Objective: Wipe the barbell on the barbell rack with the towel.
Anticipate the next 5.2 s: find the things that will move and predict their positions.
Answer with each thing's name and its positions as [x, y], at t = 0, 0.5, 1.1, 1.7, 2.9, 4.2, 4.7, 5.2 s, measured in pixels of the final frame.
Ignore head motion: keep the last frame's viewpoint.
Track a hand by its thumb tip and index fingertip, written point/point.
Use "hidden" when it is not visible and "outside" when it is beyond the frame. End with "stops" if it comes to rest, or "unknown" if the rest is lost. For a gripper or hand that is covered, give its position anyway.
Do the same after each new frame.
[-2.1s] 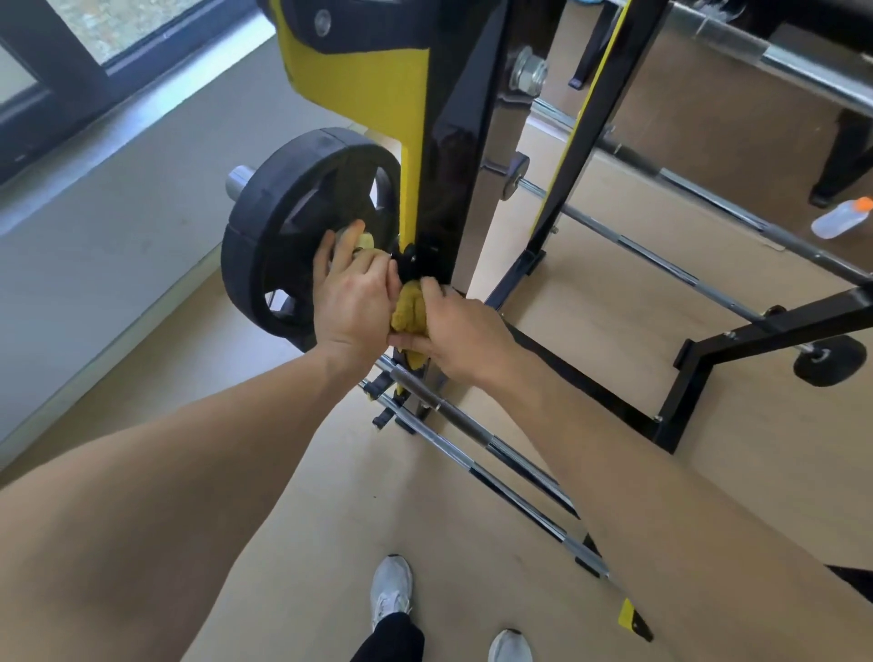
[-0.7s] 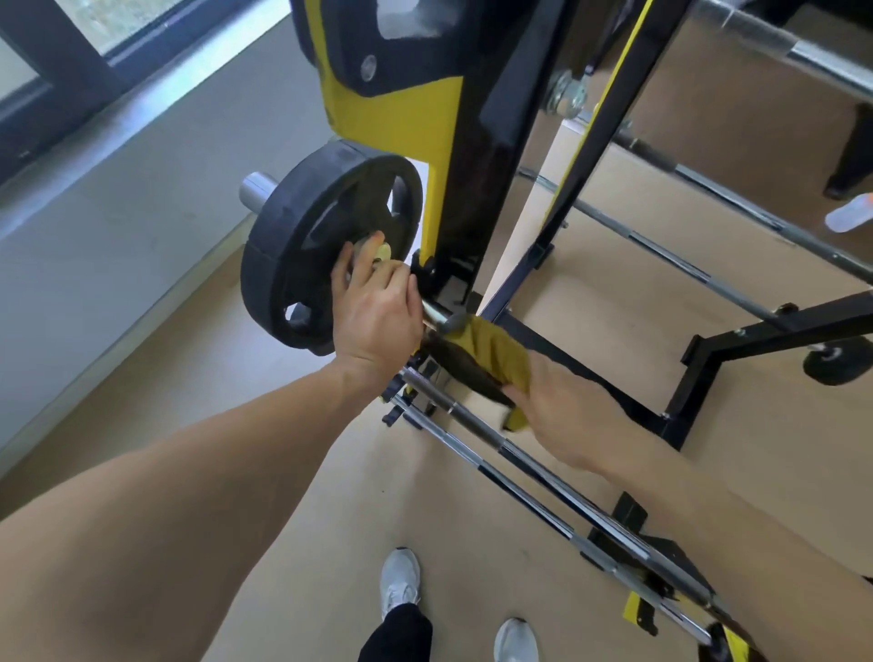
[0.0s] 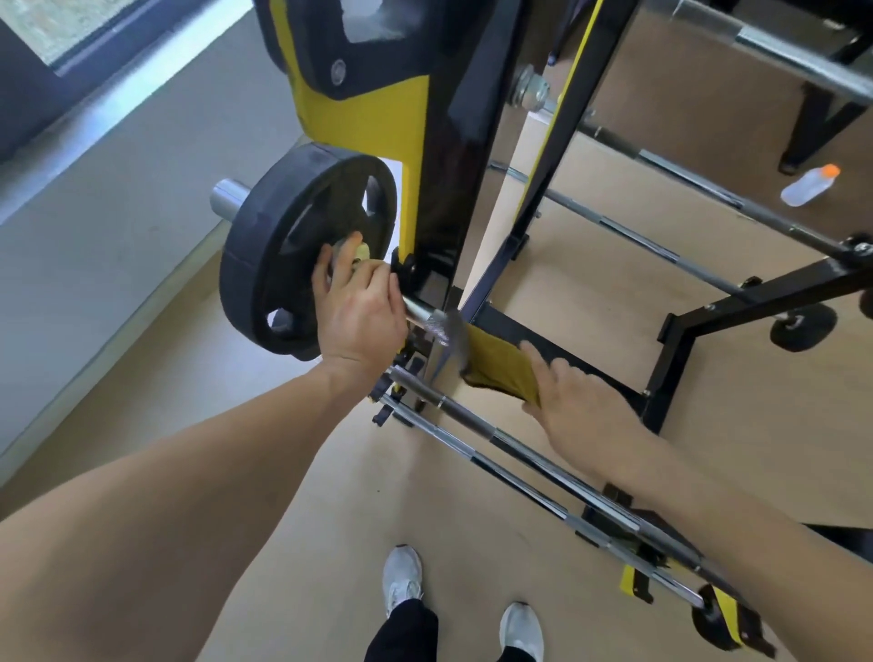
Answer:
yellow and dark grey towel: [496, 363] [485, 356] [515, 361] outside [811, 539] outside outside [858, 600]
left hand: [388, 273]/[382, 281] [390, 272]/[386, 284] [392, 281]/[385, 273] [747, 456]/[717, 461] [704, 423]/[684, 450] stops
right hand: [524, 394]/[532, 335] [494, 379]/[514, 369] [540, 410]/[538, 373] outside [799, 574]/[801, 541] [823, 513]/[821, 568] outside [871, 544]/[853, 550]

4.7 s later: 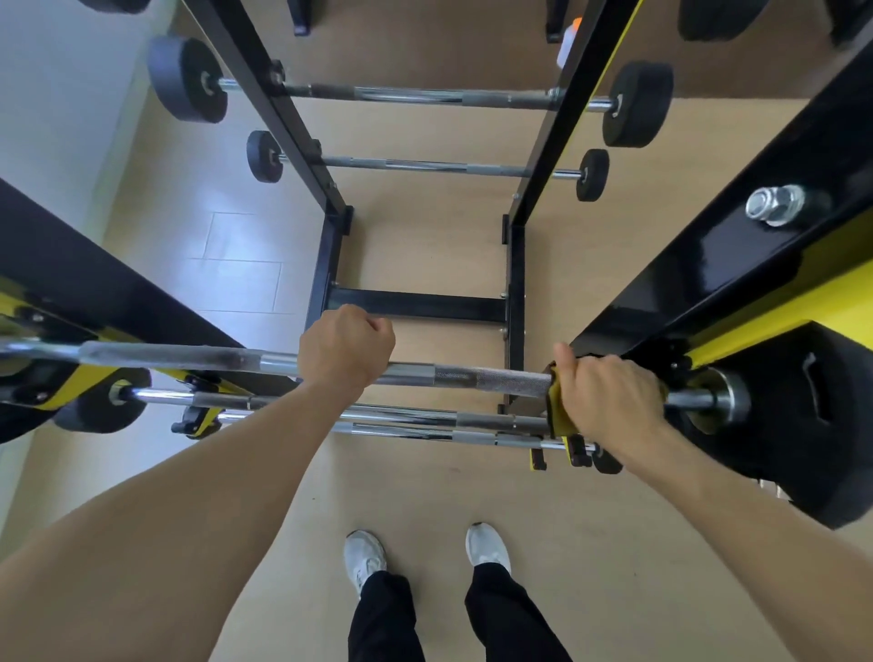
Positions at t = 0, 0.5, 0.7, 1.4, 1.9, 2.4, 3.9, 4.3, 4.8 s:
yellow and dark grey towel: [573, 401] [532, 398] [557, 402] [549, 382] [529, 374] [455, 383] [446, 365] [544, 540] outside
left hand: [369, 321]/[366, 351] [369, 321]/[364, 350] [367, 322]/[362, 351] [364, 320]/[362, 349] [366, 318]/[367, 347] [366, 319]/[367, 348] [374, 323]/[369, 351] [469, 435]/[473, 421] outside
right hand: [561, 344]/[580, 376] [514, 351]/[529, 360] [524, 350]/[540, 376] [536, 393]/[553, 375] [572, 413]/[549, 357] [474, 392]/[464, 358] [466, 391]/[445, 356] [576, 527]/[546, 502] outside

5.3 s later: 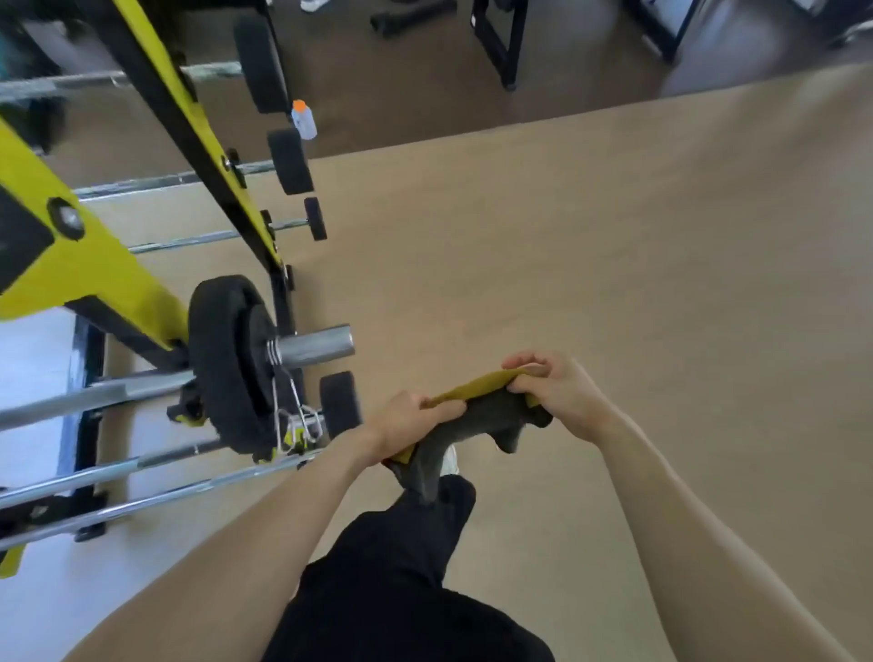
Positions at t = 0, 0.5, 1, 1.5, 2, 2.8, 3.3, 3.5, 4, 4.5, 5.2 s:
yellow and dark grey towel: [468, 415] [546, 221] [487, 83] outside outside outside outside outside outside outside outside
left hand: [468, 401]/[457, 421] [502, 210]/[502, 228] [447, 84]/[455, 96] [327, 3]/[336, 17] [208, 1]/[209, 2] outside outside outside outside outside outside
right hand: [513, 387]/[504, 371] [564, 195]/[556, 198] [501, 65]/[498, 71] outside outside outside outside outside outside outside outside

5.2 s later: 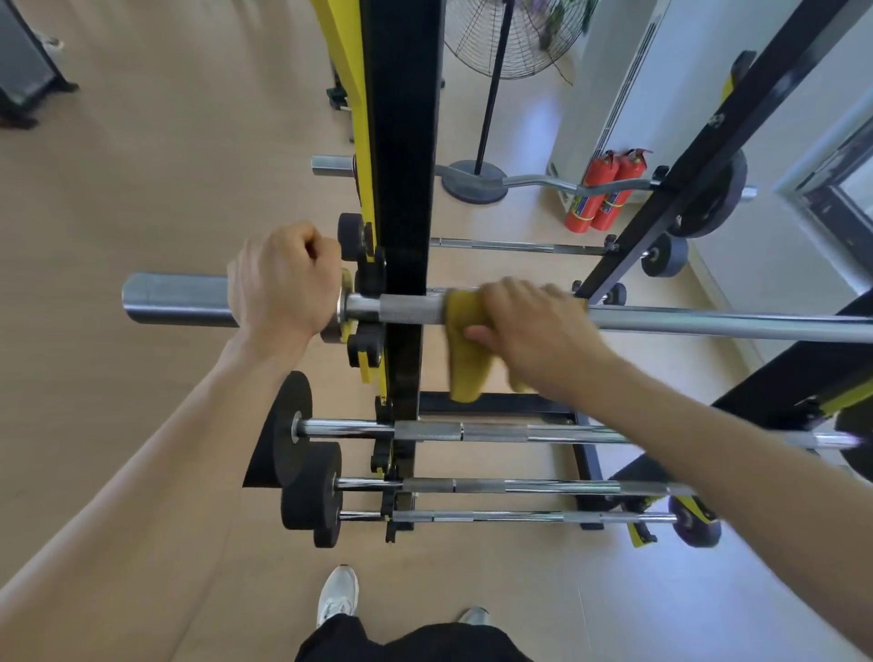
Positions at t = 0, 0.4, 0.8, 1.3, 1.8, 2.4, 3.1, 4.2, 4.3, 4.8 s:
yellow and dark grey towel: [480, 341] [399, 331] [527, 335] [531, 340] [458, 329] [456, 326] [529, 328] [503, 330] [495, 332] [514, 330]
left hand: [319, 230]/[328, 269] [321, 233]/[331, 273] [320, 231]/[331, 272] [317, 234]/[329, 270] [323, 255]/[326, 271] [341, 276]/[338, 278] [337, 275]/[337, 274] [335, 277]/[334, 272] [334, 270]/[336, 271] [339, 279]/[334, 272]
right hand: [468, 322]/[488, 308] [368, 300]/[399, 307] [512, 307]/[542, 310] [521, 314]/[550, 315] [466, 314]/[494, 321] [452, 317]/[473, 314] [555, 296]/[564, 318] [495, 323]/[521, 308] [474, 327]/[518, 313] [505, 328]/[515, 302]

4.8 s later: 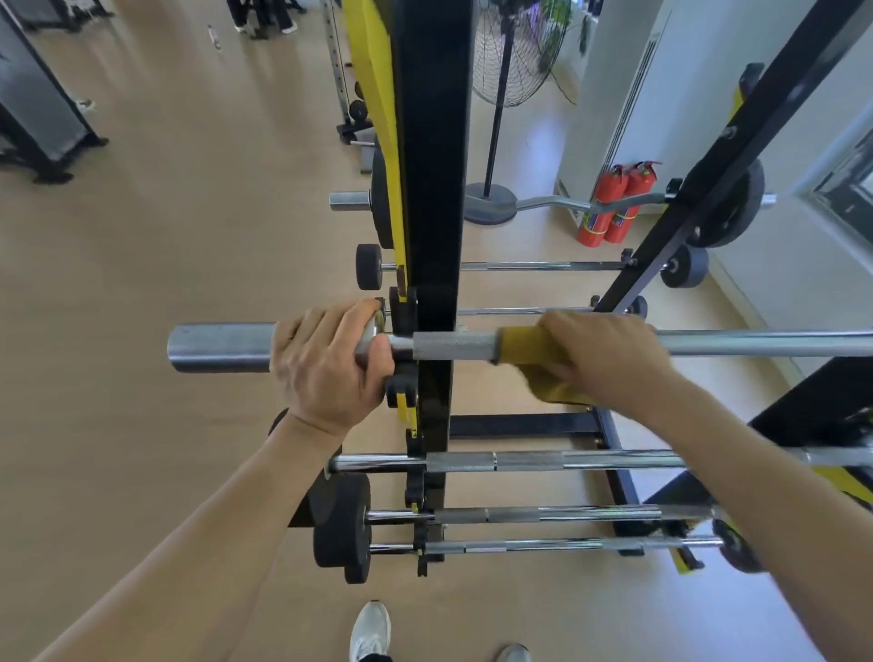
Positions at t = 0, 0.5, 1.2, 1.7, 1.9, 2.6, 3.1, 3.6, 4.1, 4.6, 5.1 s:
yellow and dark grey towel: [548, 359] [479, 351] outside outside outside outside outside outside outside outside outside
left hand: [374, 320]/[367, 311] [422, 320]/[423, 310] outside/[853, 308] [862, 313]/[834, 309] [865, 310]/[831, 322] outside/[858, 336] outside outside outside outside outside
right hand: [539, 357]/[546, 330] [459, 383]/[453, 327] outside outside outside outside outside outside outside outside outside

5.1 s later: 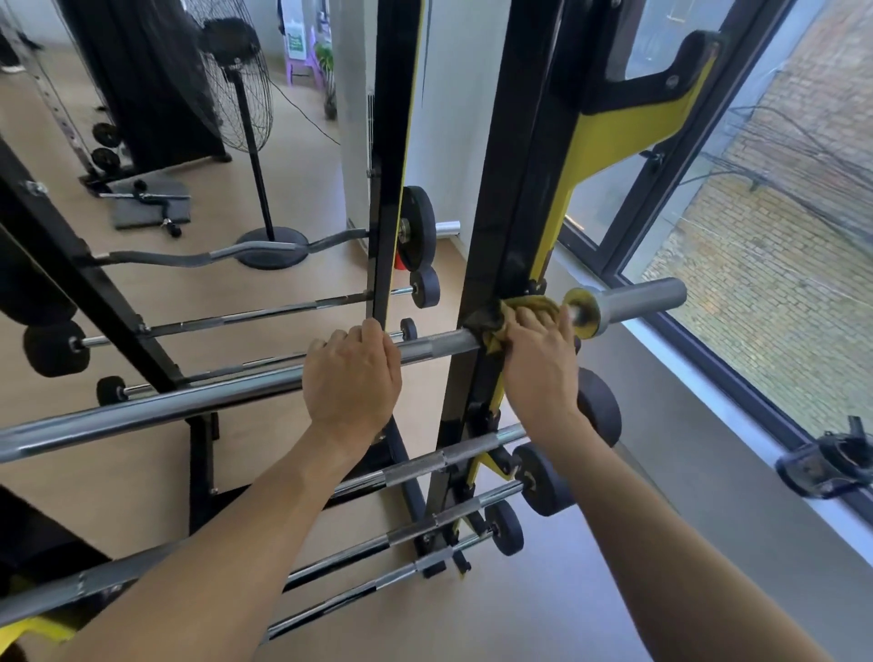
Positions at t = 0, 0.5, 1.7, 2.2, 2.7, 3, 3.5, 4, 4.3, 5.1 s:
yellow and dark grey towel: [516, 322] [470, 342] [440, 459] [419, 467] [428, 462] [443, 461] [410, 473] [405, 470] [450, 459] [397, 472]
left hand: [383, 329]/[371, 352] [380, 327]/[371, 352] [336, 477]/[331, 511] [338, 470]/[328, 505] [336, 469]/[329, 500] [335, 471]/[327, 503] [335, 471]/[328, 503] [335, 467]/[331, 496] [333, 470]/[329, 502] [335, 469]/[330, 494]
right hand: [513, 343]/[504, 317] [477, 340]/[467, 326] [421, 503]/[421, 444] [386, 470]/[385, 458] [395, 480]/[409, 461] [429, 462]/[446, 455] [388, 463]/[404, 468] [374, 461]/[383, 471] [453, 452]/[454, 446] [385, 486]/[373, 469]

